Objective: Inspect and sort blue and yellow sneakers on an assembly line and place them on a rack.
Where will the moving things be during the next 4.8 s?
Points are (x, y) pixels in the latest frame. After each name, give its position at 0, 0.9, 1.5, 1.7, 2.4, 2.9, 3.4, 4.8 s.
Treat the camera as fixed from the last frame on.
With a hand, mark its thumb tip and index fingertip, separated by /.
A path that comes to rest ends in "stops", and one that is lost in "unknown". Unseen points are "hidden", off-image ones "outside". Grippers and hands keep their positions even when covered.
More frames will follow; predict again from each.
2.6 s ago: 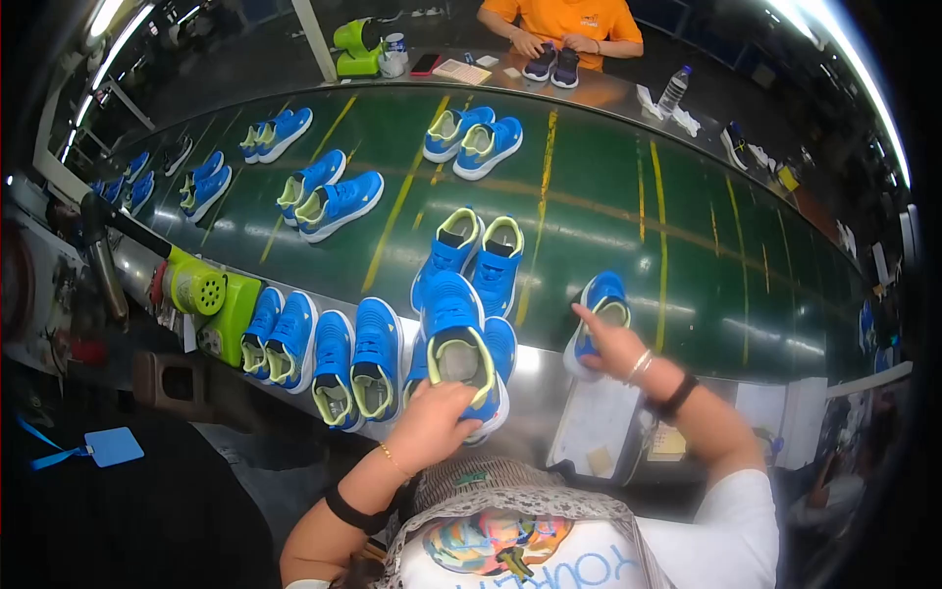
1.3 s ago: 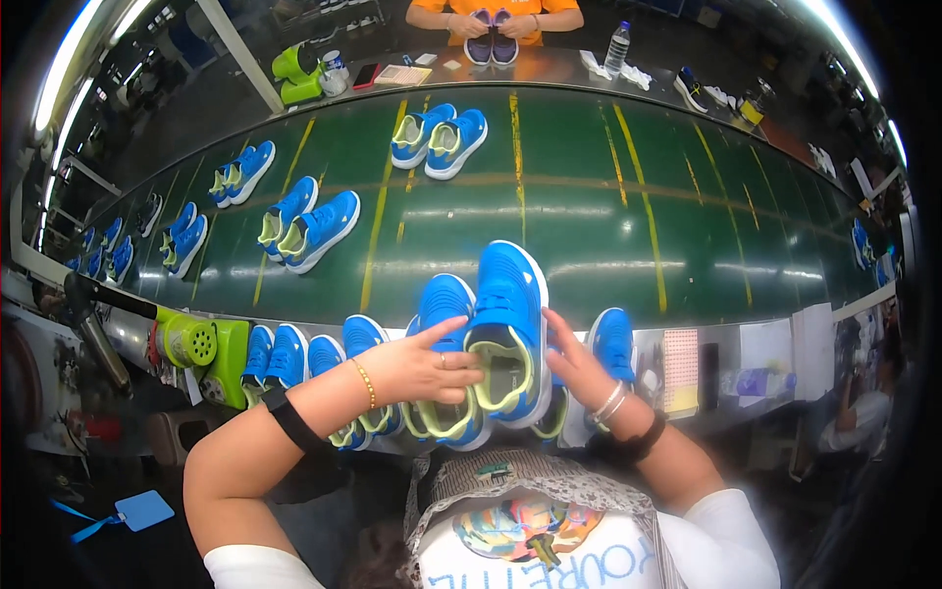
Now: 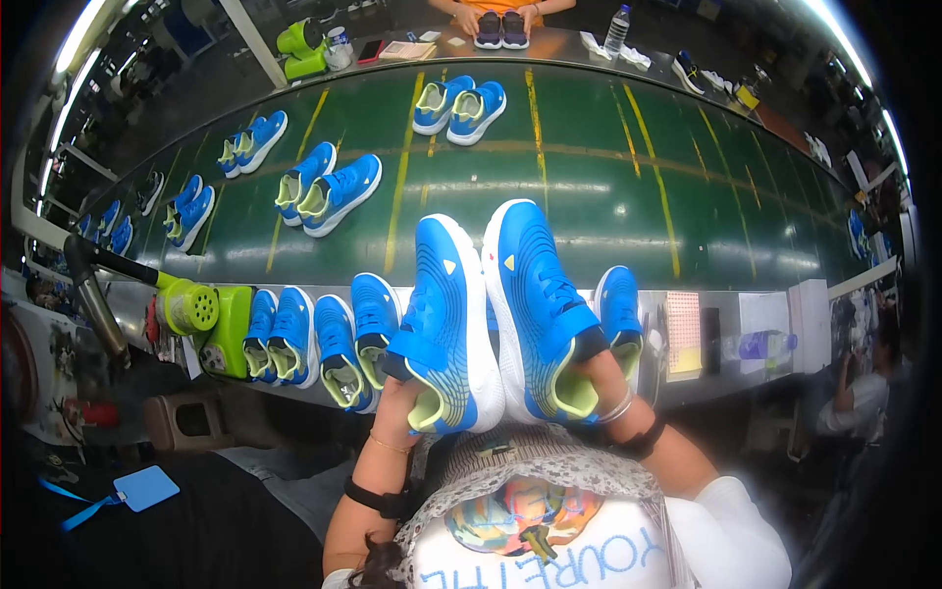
blue and yellow sneaker: (446, 324) (407, 312) (392, 342) (384, 344) (359, 332) (291, 481) (314, 533) outside
blue and yellow sneaker: (540, 312) (505, 303) (460, 333) (457, 332) (423, 332) (320, 428) (291, 472) (348, 586)
pair of blue and yellow sneakers: (618, 317) (618, 317) (618, 317) (618, 317) (589, 312) (549, 300) (473, 267) (339, 463)
left hand: (427, 375)/(429, 340) (426, 384)/(388, 331) (395, 363)/(379, 328) (395, 350)/(374, 323) (427, 399)/(404, 368) (349, 478)/(342, 443) (312, 503)/(325, 480) (365, 582)/(372, 580)
right hand: (567, 357)/(553, 315) (524, 386)/(544, 311) (479, 361)/(501, 310) (474, 351)/(495, 313) (565, 386)/(550, 368) (530, 381)/(540, 360) (446, 340)/(433, 348) (313, 520)/(325, 511)

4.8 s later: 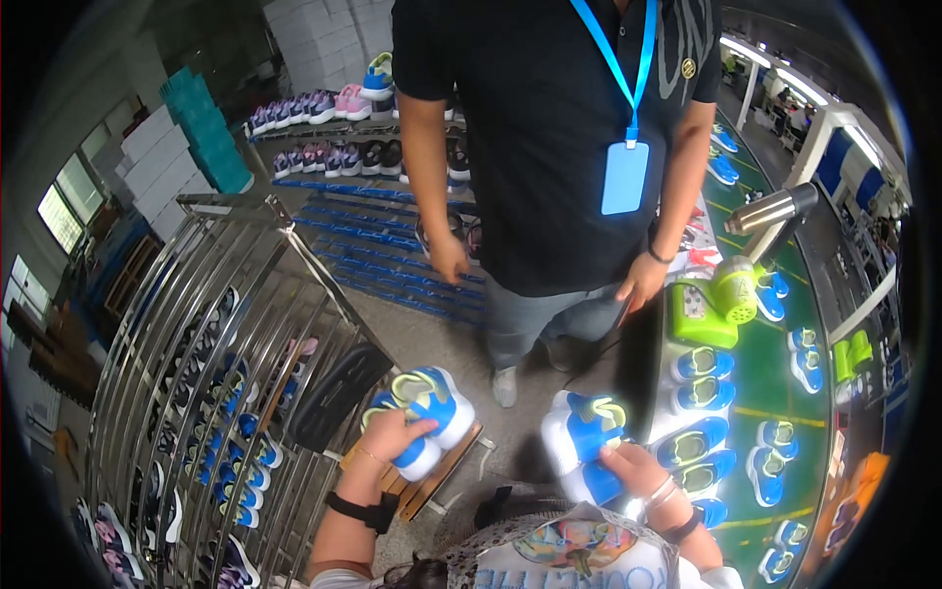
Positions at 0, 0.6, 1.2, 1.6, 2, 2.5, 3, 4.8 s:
blue and yellow sneaker: (397, 436) (436, 402) (445, 335) (366, 248) (311, 221) (343, 206) (348, 204) hidden
blue and yellow sneaker: (436, 406) (457, 370) (475, 318) (398, 251) (334, 229) (361, 215) (365, 206) hidden
pair of blue and yellow sneakers: (586, 445) (604, 397) (603, 368) (505, 300) (384, 246) (394, 218) (394, 218) hidden
left hand: (434, 426)/(421, 424) (456, 384)/(432, 392) (472, 344)/(453, 339) (405, 280)/(387, 273) (334, 257)/(331, 250) (361, 235)/(356, 225) (445, 251)/(439, 232) (419, 315)/(420, 310)
right hand: (602, 452)/(593, 457) (623, 396)/(614, 404) (605, 375)/(609, 378) (502, 318)/(507, 314) (383, 273)/(386, 266) (400, 249)/(403, 232) (495, 282)/(501, 269) (466, 362)/(466, 347)

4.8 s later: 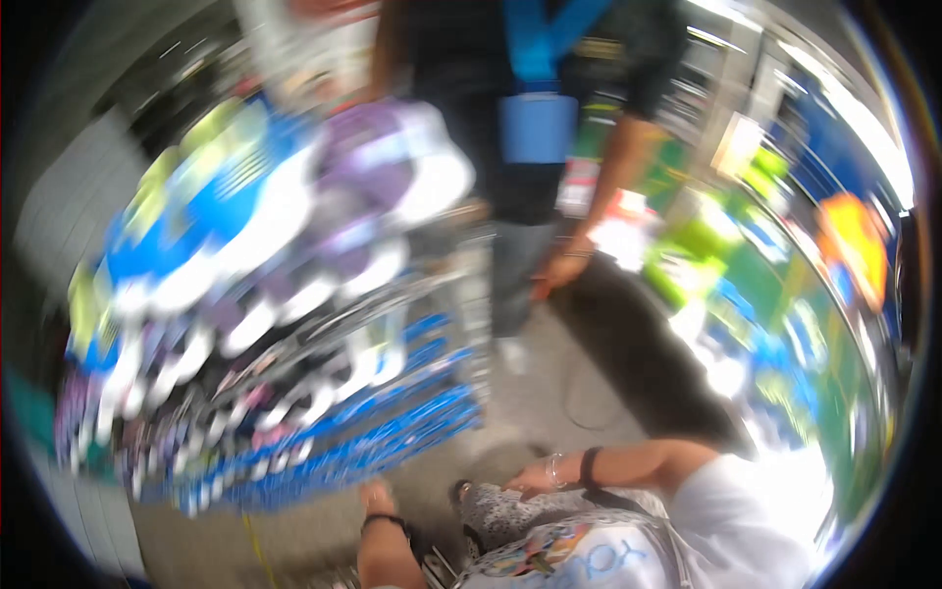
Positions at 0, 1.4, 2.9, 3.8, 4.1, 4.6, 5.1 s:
pair of blue and yellow sneakers: hidden (767, 331) (776, 377) (805, 351) (828, 325) stops
blue and yellow sneaker: hidden (842, 328) (773, 293) (755, 297) (750, 299) (781, 287) (783, 295)
blue and yellow sneaker: hidden (850, 351) (770, 328) (756, 329) (759, 330) (798, 324) (798, 329)
blue and yellow sneaker: hidden (786, 397) (799, 410) (808, 395) stops
left hand: (396, 476)/(390, 469) (784, 373)/(777, 352) (755, 351)/(751, 329) (717, 319)/(720, 287) (722, 321)/(709, 305) (740, 343)/(740, 320) (735, 355)/(757, 346)
right hand: (524, 494)/(504, 482) (774, 442)/(779, 435) (791, 455)/(792, 446) (763, 395)/(766, 378) (755, 347)/(756, 342) (793, 378)/(796, 375) (779, 392)/(794, 379)

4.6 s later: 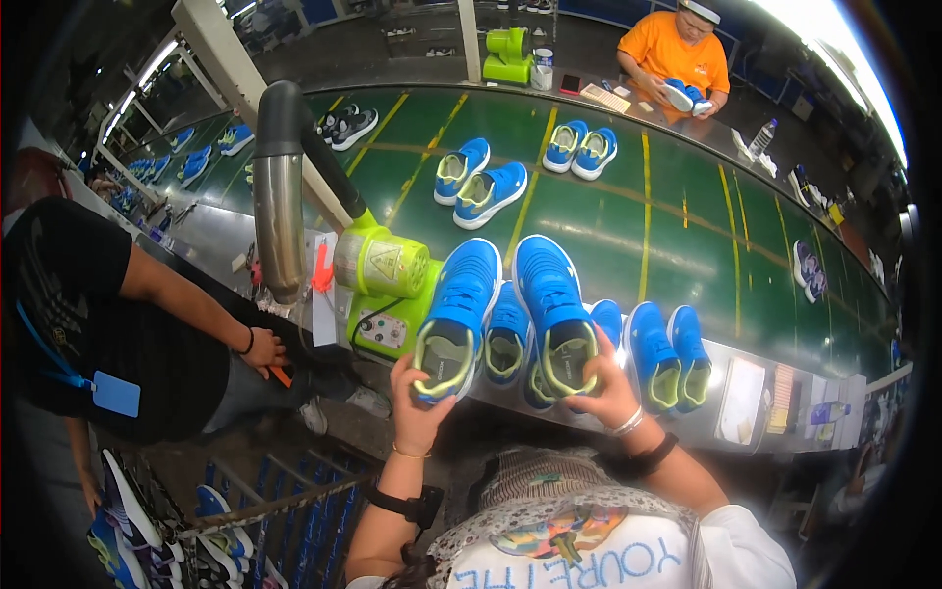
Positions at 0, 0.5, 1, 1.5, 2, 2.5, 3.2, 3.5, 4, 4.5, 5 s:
pair of blue and yellow sneakers: (589, 339) (589, 339) (589, 339) (589, 339) (591, 372) (636, 406) (583, 353) stops
blue and yellow sneaker: (458, 318) (480, 314) (462, 295) stops
blue and yellow sneaker: (555, 315) (562, 315) (505, 308) stops
blue and yellow sneaker: (652, 356) (652, 356) (652, 356) (652, 356) (640, 353) (635, 351) (640, 367) (636, 375) (664, 374) (647, 394) (652, 394)
blue and yellow sneaker: (689, 358) (689, 358) (689, 358) (689, 358) (681, 350) (676, 345) (672, 378) (687, 390) (703, 394) (732, 407) (716, 417)
left hand: (450, 396)/(428, 376) (461, 400)/(473, 395) (453, 331)/(446, 300) (463, 364)/(460, 333) (568, 421)/(557, 395) (606, 462)/(582, 434) (620, 400)/(615, 367) (608, 403)/(609, 379) (640, 399)/(645, 386) (614, 371)/(648, 391) (611, 380)/(640, 393)
right hand: (575, 398)/(589, 378) (569, 405)/(585, 387) (507, 339)/(514, 308) (591, 380)/(589, 354) (654, 417)/(655, 387) (645, 406)/(650, 383) (671, 405)/(689, 381) (682, 419)/(682, 396) (685, 424)/(680, 405) (748, 419)/(690, 392) (731, 431)/(669, 405)

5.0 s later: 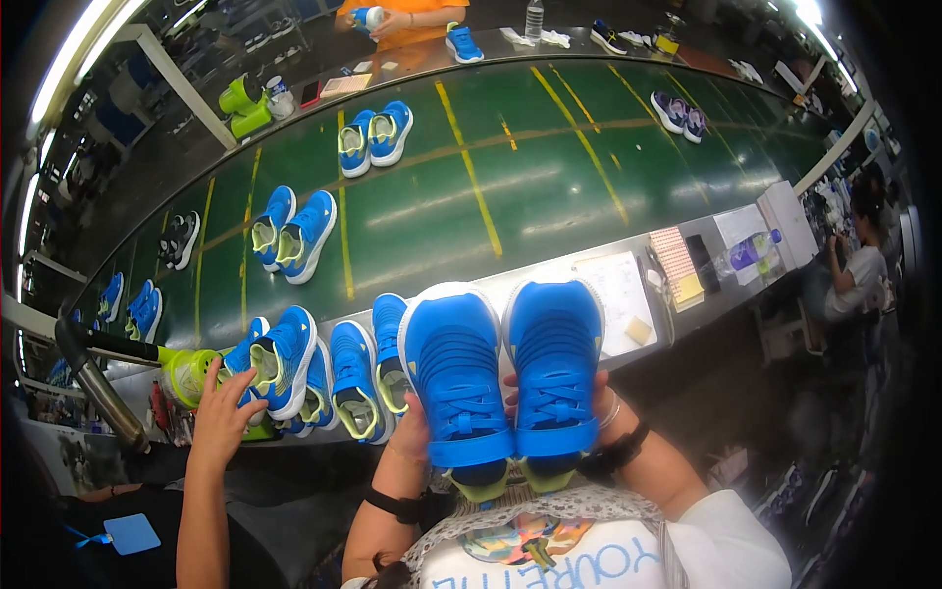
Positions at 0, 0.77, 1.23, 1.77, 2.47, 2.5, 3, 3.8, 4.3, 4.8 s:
blue and yellow sneaker: (458, 386) (425, 395) (408, 389) (396, 387) (387, 384) (386, 385) (294, 354) (393, 355) (358, 347) (322, 338)
blue and yellow sneaker: (553, 380) (518, 391) (507, 374) (496, 376) (463, 377) (463, 377) (487, 329) (428, 376) (274, 381) (196, 375)
left hand: (403, 392)/(471, 376) (363, 402)/(402, 383) (364, 410)/(384, 376) (365, 374)/(409, 362) (354, 370)/(391, 356) (349, 369)/(387, 354) (278, 390)/(280, 369) (384, 365)/(367, 340) (313, 424)/(335, 386) (245, 427)/(265, 389)
right hand: (605, 374)/(517, 371) (563, 385)/(520, 372) (558, 380)/(532, 349) (531, 337)/(480, 349) (503, 341)/(450, 338) (505, 339)/(451, 337) (518, 347)/(518, 323) (493, 337)/(435, 338) (366, 389)/(377, 349) (285, 438)/(273, 403)

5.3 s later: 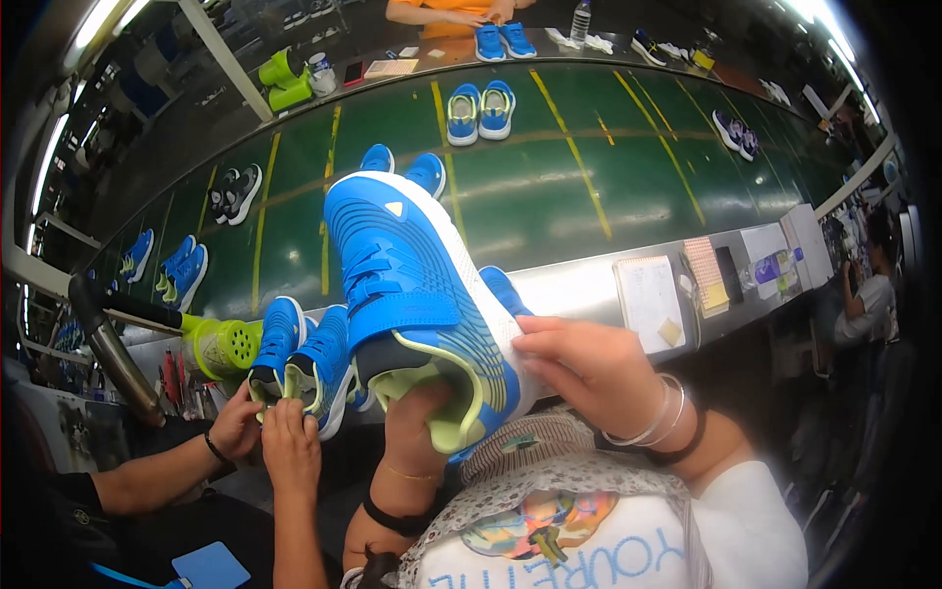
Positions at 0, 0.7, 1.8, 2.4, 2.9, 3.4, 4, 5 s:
blue and yellow sneaker: (419, 309) (428, 302) (391, 306) (380, 312) (372, 318) (418, 302) (480, 309) (259, 299)
left hand: (435, 389)/(446, 334) (461, 375)/(451, 322) (416, 366)/(412, 322) (404, 369)/(396, 324) (397, 374)/(394, 331) (419, 354)/(422, 321) (464, 338)/(472, 317) (277, 348)/(272, 315)
right hand: (531, 370)/(526, 344) (533, 348)/(531, 331) (484, 353)/(484, 336) (475, 357)/(476, 349) (469, 363)/(469, 357) (506, 339)/(503, 329) (693, 303)/(696, 300) (686, 280)/(685, 285)

